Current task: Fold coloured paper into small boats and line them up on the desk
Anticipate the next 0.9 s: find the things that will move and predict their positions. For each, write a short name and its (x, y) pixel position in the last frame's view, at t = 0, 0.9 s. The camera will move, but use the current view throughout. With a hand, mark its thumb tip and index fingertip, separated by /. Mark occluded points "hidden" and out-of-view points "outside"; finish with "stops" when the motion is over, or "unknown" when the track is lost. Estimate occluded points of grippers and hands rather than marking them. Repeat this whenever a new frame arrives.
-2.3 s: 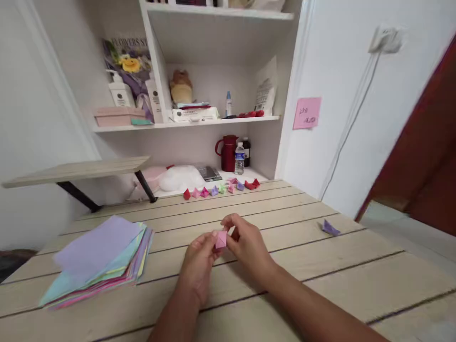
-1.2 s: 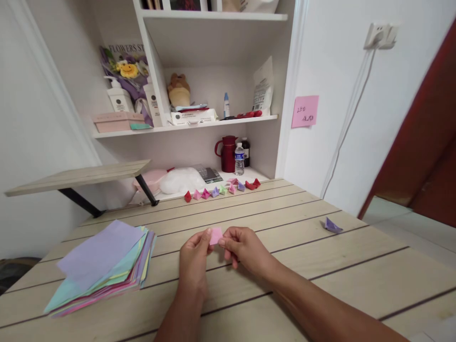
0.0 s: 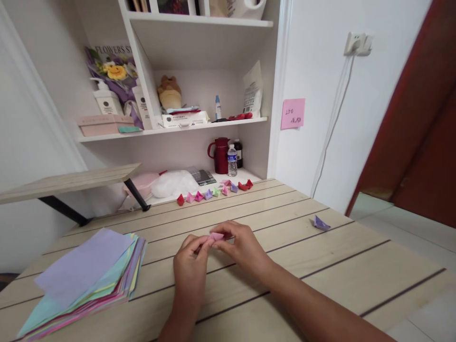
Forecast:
pink folded paper boat: (217, 237) (240, 328)
left hand: (212, 240)/(213, 241) (235, 333)/(235, 339)
right hand: (213, 243)/(212, 237) outside/(249, 296)

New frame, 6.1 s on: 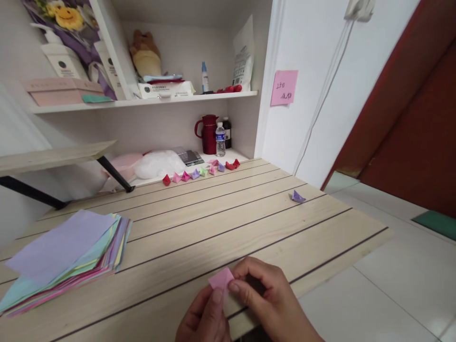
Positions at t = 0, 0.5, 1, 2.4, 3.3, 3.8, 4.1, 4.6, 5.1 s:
pink folded paper boat: (222, 280) (222, 288) (217, 312) (217, 308) (216, 299) (218, 305) (219, 297) (219, 296) (220, 292)
right hand: (231, 281)/(233, 291) (230, 286)/(233, 296) (226, 301)/(228, 313) (225, 301)/(226, 310) (227, 289)/(226, 298) (227, 293)/(225, 302) (232, 293)/(220, 277) (230, 304)/(213, 283) (231, 297)/(216, 281)

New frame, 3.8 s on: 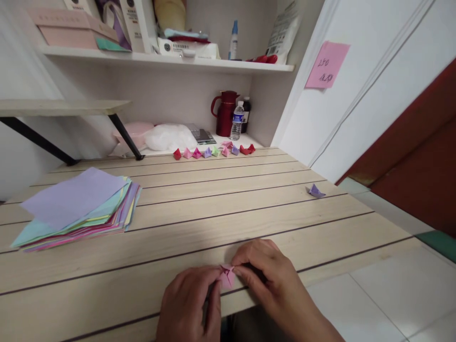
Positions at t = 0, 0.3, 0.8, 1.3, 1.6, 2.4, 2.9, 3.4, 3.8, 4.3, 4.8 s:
pink folded paper boat: (227, 276) (228, 268) (229, 268) (230, 264) (231, 264) (235, 272) (237, 272) (235, 275) (233, 277) (227, 279) (230, 279)
left hand: (215, 283)/(224, 274) (214, 282)/(223, 277) (219, 285)/(228, 279) (220, 282)/(229, 273) (222, 279)/(231, 271) (228, 279)/(236, 276) (226, 277)/(234, 272) (224, 282)/(232, 275) (227, 280)/(230, 271) (227, 283)/(224, 262) (227, 280)/(223, 263)
right hand: (237, 266)/(235, 274) (242, 267)/(232, 251) (239, 277)/(226, 254) (240, 271)/(228, 253) (241, 271)/(227, 254) (246, 267)/(233, 268) (250, 266)/(235, 264) (245, 274)/(230, 273) (241, 276)/(233, 273) (236, 273)/(230, 272) (235, 266)/(230, 273)

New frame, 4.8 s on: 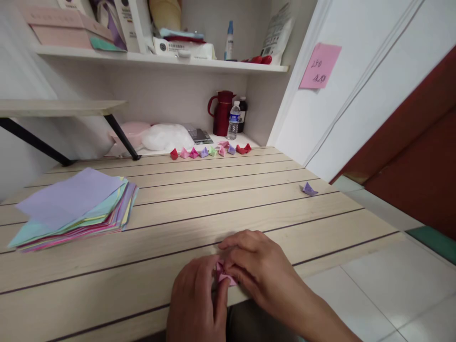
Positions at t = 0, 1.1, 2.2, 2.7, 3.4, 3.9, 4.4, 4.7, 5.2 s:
left hand: (222, 277)/(218, 260) (218, 278)/(213, 256) (217, 283)/(223, 288) (212, 285)/(220, 290) (215, 285)/(220, 287) (209, 274)/(212, 280) (206, 275)/(206, 268) (213, 280)/(213, 269) (210, 276)/(214, 277)
right hand: (229, 263)/(225, 269) (238, 264)/(232, 271) (238, 272)/(235, 282) (235, 275)/(227, 281) (228, 276)/(231, 287) (223, 266)/(229, 274) (221, 256)/(229, 268) (221, 255)/(228, 268) (229, 264)/(235, 274)

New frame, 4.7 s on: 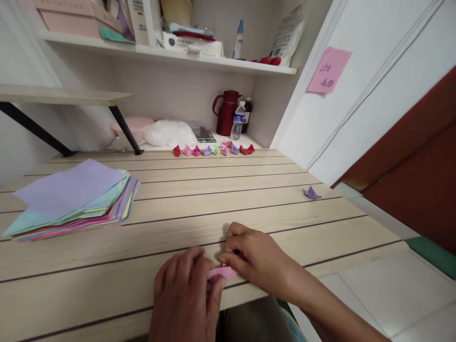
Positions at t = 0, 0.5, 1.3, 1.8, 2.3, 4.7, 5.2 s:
pink folded paper boat: (222, 274) (224, 272) (234, 271) (233, 269) (233, 275) (228, 273) (230, 287)
left hand: (213, 279)/(214, 267) (210, 275)/(215, 276) (214, 280)/(223, 282) (216, 278)/(222, 281) (217, 274)/(218, 279) unknown
right hand: (222, 254)/(229, 268) (232, 263)/(237, 274) (243, 277)/(239, 273) (245, 275)/(236, 266) (238, 265)/(244, 276) (246, 300)/(230, 277) (261, 299)/(240, 285)

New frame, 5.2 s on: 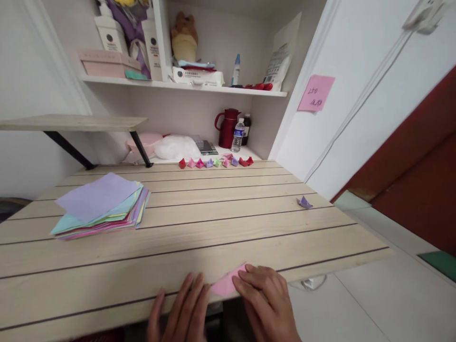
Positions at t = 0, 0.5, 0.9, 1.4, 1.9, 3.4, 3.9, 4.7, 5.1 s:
pink folded paper boat: (227, 283) (241, 231) (216, 178) (215, 187) (213, 191) (212, 191) (213, 191) (213, 192) (202, 197)
right hand: (253, 294)/(235, 280) (243, 231)/(245, 241) (218, 176)/(218, 184) (217, 185)/(218, 190) (216, 190)/(215, 191) (214, 193)/(212, 189) (217, 195)/(218, 184) (218, 199)/(213, 186) (222, 200)/(215, 190)

